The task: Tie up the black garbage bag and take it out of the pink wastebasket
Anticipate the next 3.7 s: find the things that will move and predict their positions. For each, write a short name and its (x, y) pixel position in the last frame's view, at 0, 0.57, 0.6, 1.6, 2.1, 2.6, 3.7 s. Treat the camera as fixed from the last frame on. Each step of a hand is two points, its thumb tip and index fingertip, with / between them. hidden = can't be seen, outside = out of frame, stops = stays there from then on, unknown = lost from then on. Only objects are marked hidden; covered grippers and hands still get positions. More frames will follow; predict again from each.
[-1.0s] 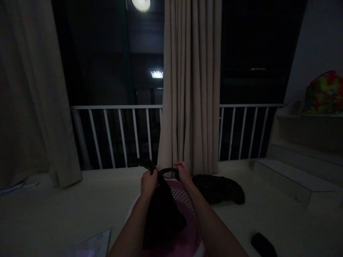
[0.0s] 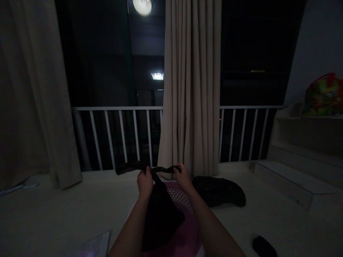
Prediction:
left hand: (148, 167)/(151, 169) (148, 167)/(152, 170) (148, 167)/(152, 170) (152, 168)/(155, 173) (154, 166)/(154, 172) (159, 169)/(159, 174) (160, 169)/(160, 174)
right hand: (174, 167)/(174, 167) (176, 165)/(174, 164) (176, 167)/(174, 164) (178, 163)/(177, 160) (172, 170)/(173, 167) unknown

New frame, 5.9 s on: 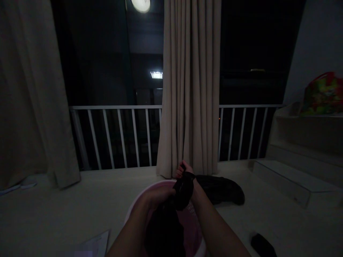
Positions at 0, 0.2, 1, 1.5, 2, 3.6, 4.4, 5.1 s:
black garbage bag: (166, 226) (165, 225) (165, 212) (165, 212) (165, 213) (168, 217) (164, 215) (161, 214)
left hand: (181, 196)/(184, 196) (183, 197)/(186, 199) (158, 164)/(161, 171) (158, 168)/(161, 174) (160, 165)/(164, 179) (166, 167)/(168, 175) (164, 167)/(163, 177) (156, 164)/(157, 174)
right hand: (181, 159)/(181, 165) (184, 159)/(184, 166) (163, 176)/(163, 166) (163, 180)/(162, 172) (166, 177)/(168, 170) (172, 167)/(172, 168) (173, 165)/(173, 165) (167, 170)/(167, 168)

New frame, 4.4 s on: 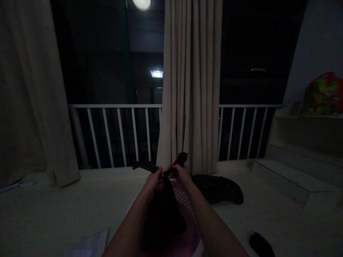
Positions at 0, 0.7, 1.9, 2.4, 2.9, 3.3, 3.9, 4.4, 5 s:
left hand: (163, 166)/(162, 177) (155, 164)/(156, 173) (162, 171)/(162, 172) (161, 174)/(161, 174) (165, 173)/(164, 171) (166, 171)/(166, 171) (166, 171)/(164, 170) (165, 173)/(164, 170) (163, 170)/(163, 173)
right hand: (172, 165)/(172, 164) (166, 170)/(167, 167) (163, 177)/(166, 170) (161, 179)/(162, 174) (164, 177)/(164, 171) (165, 175)/(165, 171) (167, 173)/(164, 169) (164, 175)/(163, 169) (164, 177)/(163, 170)

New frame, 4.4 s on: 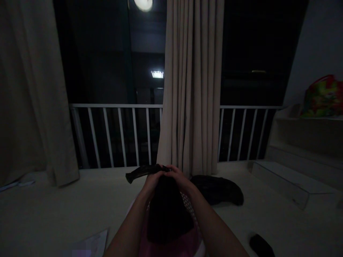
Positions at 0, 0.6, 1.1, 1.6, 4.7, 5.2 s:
left hand: (166, 173)/(165, 170) (164, 170)/(163, 173) (163, 167)/(163, 175) (164, 168)/(163, 169) (167, 170)/(168, 174) (167, 174)/(170, 171)

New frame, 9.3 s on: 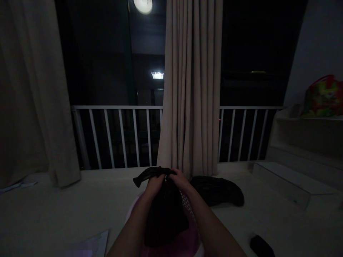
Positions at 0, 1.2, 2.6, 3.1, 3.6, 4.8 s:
left hand: (164, 174)/(166, 173) (163, 173)/(166, 173) (164, 179)/(168, 175) (165, 177)/(167, 175) (165, 175)/(166, 174) (159, 165)/(160, 169)
right hand: (168, 177)/(165, 173) (167, 181)/(164, 174) (169, 178)/(168, 171) (169, 178)/(166, 175) (167, 177)/(167, 175) (168, 168)/(169, 166)

